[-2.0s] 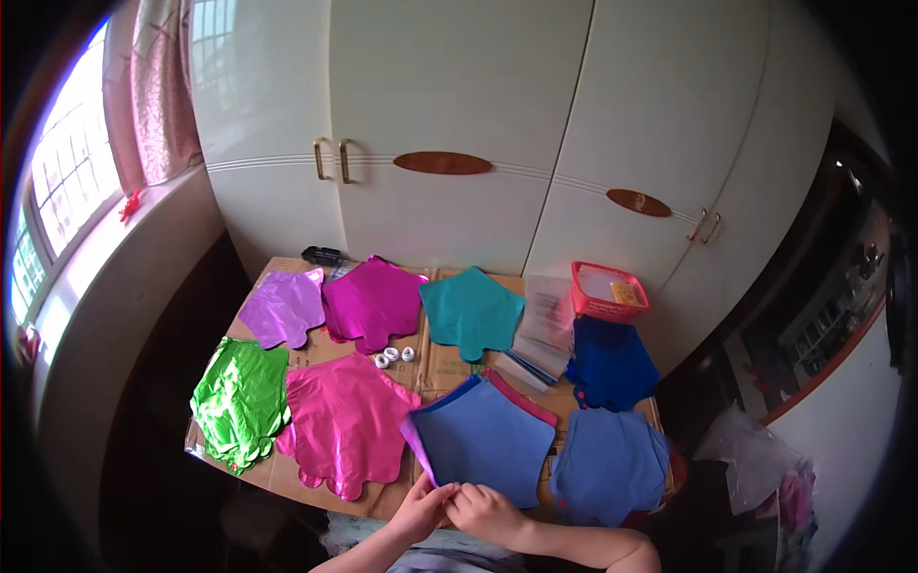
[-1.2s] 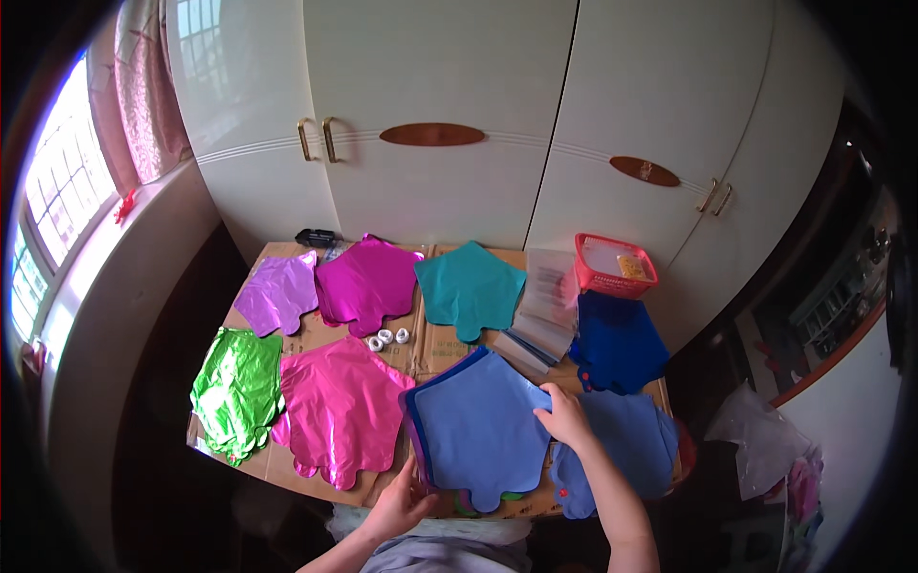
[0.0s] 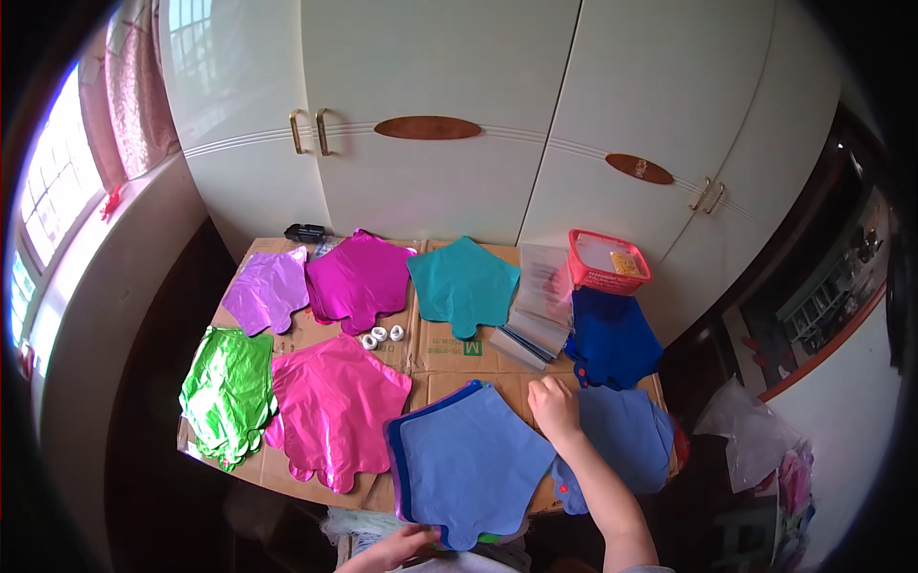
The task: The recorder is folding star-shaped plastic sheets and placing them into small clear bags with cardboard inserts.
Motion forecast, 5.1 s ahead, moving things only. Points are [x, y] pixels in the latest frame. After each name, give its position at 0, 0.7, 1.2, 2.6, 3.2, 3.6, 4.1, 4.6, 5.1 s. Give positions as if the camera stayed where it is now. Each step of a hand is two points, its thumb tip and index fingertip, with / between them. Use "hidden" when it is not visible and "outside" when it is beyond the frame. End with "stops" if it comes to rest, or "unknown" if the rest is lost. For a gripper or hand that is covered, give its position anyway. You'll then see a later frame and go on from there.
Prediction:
left hand: [439, 535]/[442, 535] [338, 536]/[336, 533] [324, 543]/[320, 542] [474, 517]/[479, 525] [460, 528]/[464, 536] [454, 515]/[470, 526] [453, 511]/[471, 523] [460, 516]/[469, 525] [462, 524]/[467, 533]
right hand: [533, 390]/[536, 393] [407, 540]/[401, 520] [503, 415]/[503, 398] [496, 392]/[490, 379] [469, 375]/[466, 377] [459, 378]/[465, 382] [468, 381]/[475, 385] [470, 379]/[477, 381] [472, 388]/[480, 390]

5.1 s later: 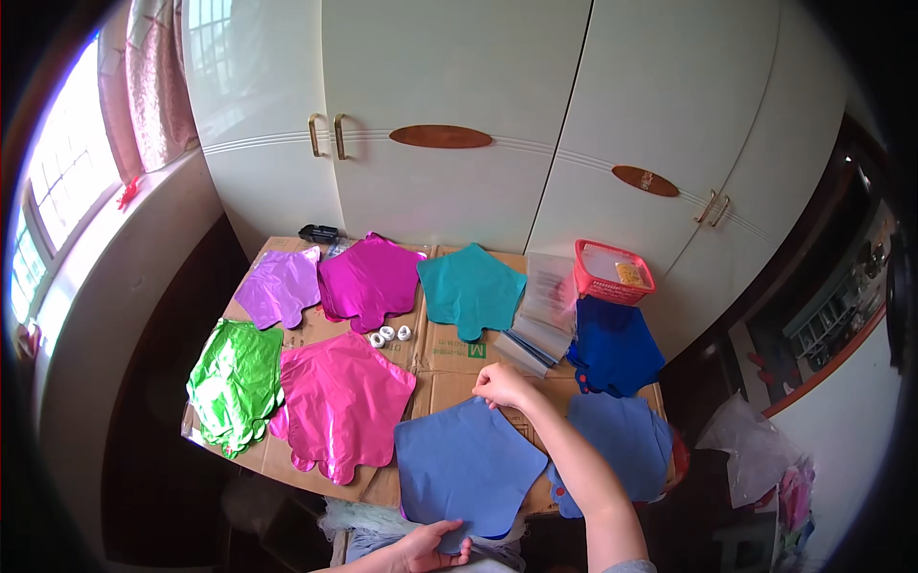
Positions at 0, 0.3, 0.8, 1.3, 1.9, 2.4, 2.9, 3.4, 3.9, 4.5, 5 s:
stack of blue and pink star-shaped foil sheets: [469, 467] [480, 439] [479, 421] [477, 422] [482, 430] [491, 432] stops
left hand: [458, 523]/[463, 532] [472, 500]/[475, 508] [481, 484]/[484, 490] [480, 485]/[488, 492] [441, 429]/[425, 421] [457, 429]/[449, 428] [466, 435]/[459, 432] [449, 439]/[462, 408] [458, 449]/[468, 404] [460, 450]/[468, 404] [456, 418]/[461, 375]
right hand: [474, 390]/[481, 392] [485, 359]/[490, 361] [466, 413]/[467, 400] [464, 416]/[468, 389] [465, 414]/[459, 391] [461, 421]/[458, 392] [475, 403]/[481, 398] [480, 405]/[486, 398] [487, 405]/[490, 398] [473, 431]/[482, 411] [464, 453]/[475, 424]

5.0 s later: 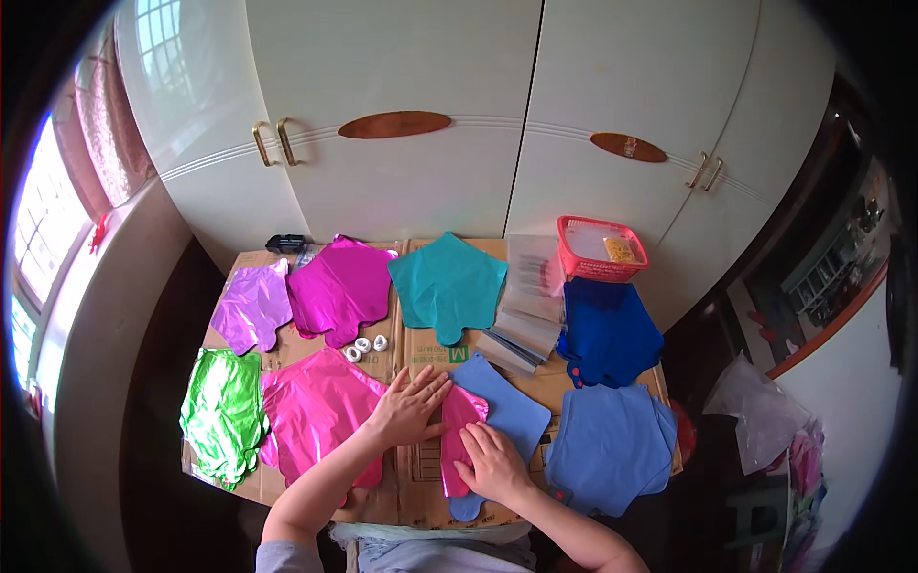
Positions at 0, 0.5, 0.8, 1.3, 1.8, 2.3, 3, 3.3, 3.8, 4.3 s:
stack of blue and pink star-shaped foil sheets: [488, 435] [479, 443] [476, 446] [478, 447] [477, 447] [478, 439] [462, 430] stops
left hand: [446, 425]/[447, 380] [445, 479]/[449, 418] [448, 503]/[451, 430] [451, 491]/[453, 419] [456, 497]/[458, 425] [462, 491]/[463, 419] [456, 481]/[452, 427] [448, 427]/[446, 409] [441, 417]/[435, 412] [437, 421]/[430, 415]
right hand: [458, 461]/[465, 431] [449, 488]/[458, 443] [450, 507]/[458, 447] [453, 516]/[450, 462] [494, 416]/[514, 390] [510, 410]/[524, 403] [466, 466]/[474, 433] [467, 466]/[472, 437] [463, 467]/[463, 442] [461, 469]/[456, 444]

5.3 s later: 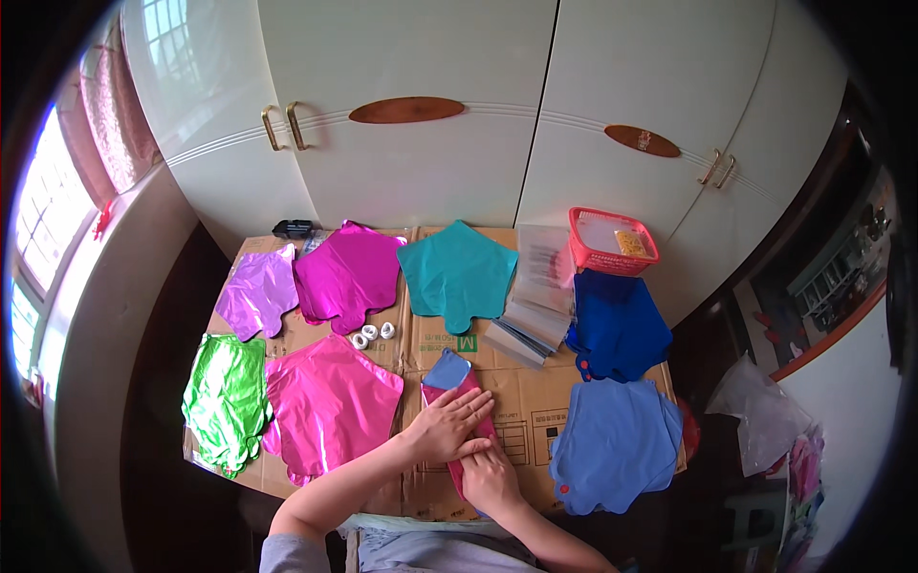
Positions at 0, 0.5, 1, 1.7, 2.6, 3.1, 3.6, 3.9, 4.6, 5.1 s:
stack of blue and pink star-shaped foil sheets: [462, 423] [464, 424] [469, 432] [472, 434] [470, 430] [465, 428] [465, 427] [464, 420] [467, 423] [478, 444]
left hand: [487, 442]/[489, 397] [475, 409]/[475, 372] [478, 410]/[477, 372] [473, 411]/[475, 372] [475, 409]/[476, 370] [454, 381]/[432, 339] [445, 435]/[430, 410] [447, 427]/[431, 417] [447, 429]/[439, 418] [444, 438]/[461, 421]
right hand: [465, 464]/[463, 445] [465, 463]/[461, 438] [500, 502]/[496, 481] [496, 456]/[492, 428] [468, 460]/[474, 454] [471, 459]/[469, 446] [470, 462]/[459, 441] [468, 451]/[456, 432] [469, 446]/[477, 425] [471, 448]/[476, 428]

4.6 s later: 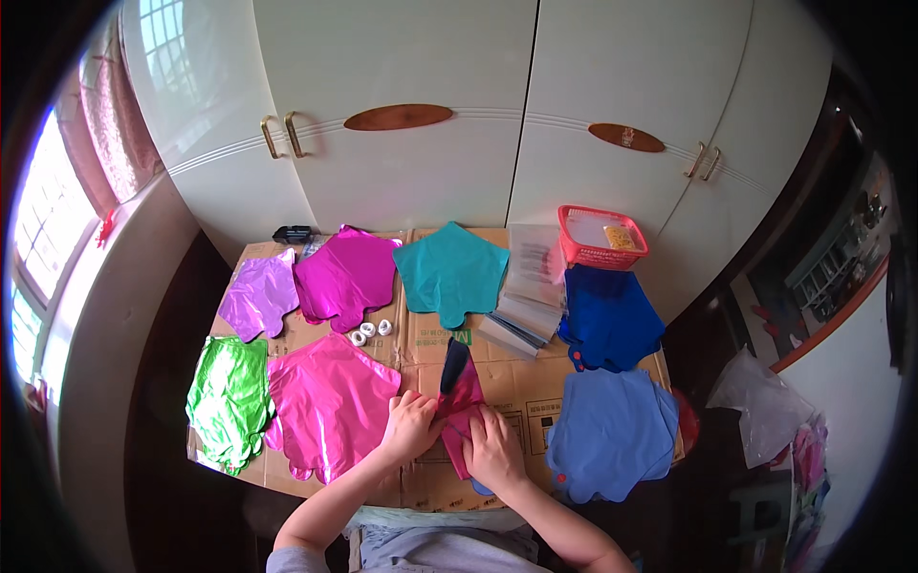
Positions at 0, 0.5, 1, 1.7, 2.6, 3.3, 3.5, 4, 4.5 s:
stack of blue and pink star-shaped foil sheets: [463, 415] [475, 436] [480, 445] [481, 453] [479, 452] [477, 492] [474, 479] [455, 459] [455, 455]
left hand: [444, 422]/[436, 411] [442, 430]/[458, 414] [438, 441]/[458, 420] [439, 448]/[459, 423] [455, 499]/[466, 453] [448, 512]/[461, 499] [447, 492]/[444, 481] [425, 461]/[432, 453] [430, 458]/[429, 462]
right hand: [466, 439]/[473, 417] [468, 440]/[473, 421] [470, 460]/[480, 417] [491, 424]/[474, 414] [500, 434]/[477, 420] [507, 504]/[489, 493] [497, 476]/[496, 467] [488, 458]/[476, 454] [483, 455]/[484, 450]

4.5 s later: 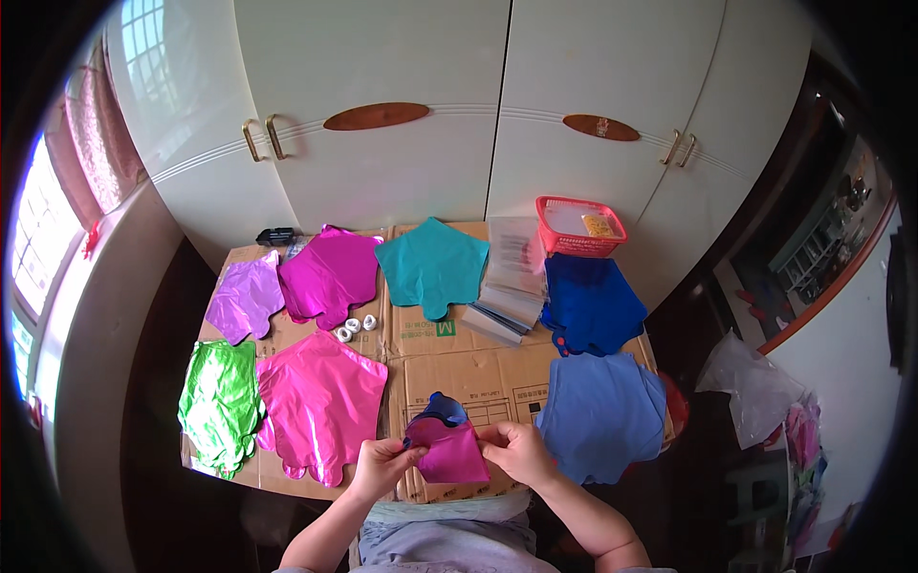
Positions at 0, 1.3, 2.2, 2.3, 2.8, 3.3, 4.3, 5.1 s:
stack of blue and pink star-shaped foil sheets: [446, 444] [442, 446] [441, 439] [441, 439] [455, 429] [463, 425] [470, 426] [463, 433]
left hand: [422, 448]/[421, 453] [413, 454]/[416, 446] [417, 442]/[418, 445] [418, 442]/[417, 446] [432, 428]/[432, 425] [435, 417]/[432, 405] [434, 434]/[439, 428] [435, 446]/[442, 427]
right hand: [474, 443]/[474, 438] [483, 446]/[475, 435] [465, 437]/[465, 431] [462, 438]/[463, 429] [471, 410]/[473, 405] [473, 398]/[471, 392] [475, 391]/[471, 389] [469, 414]/[465, 403]

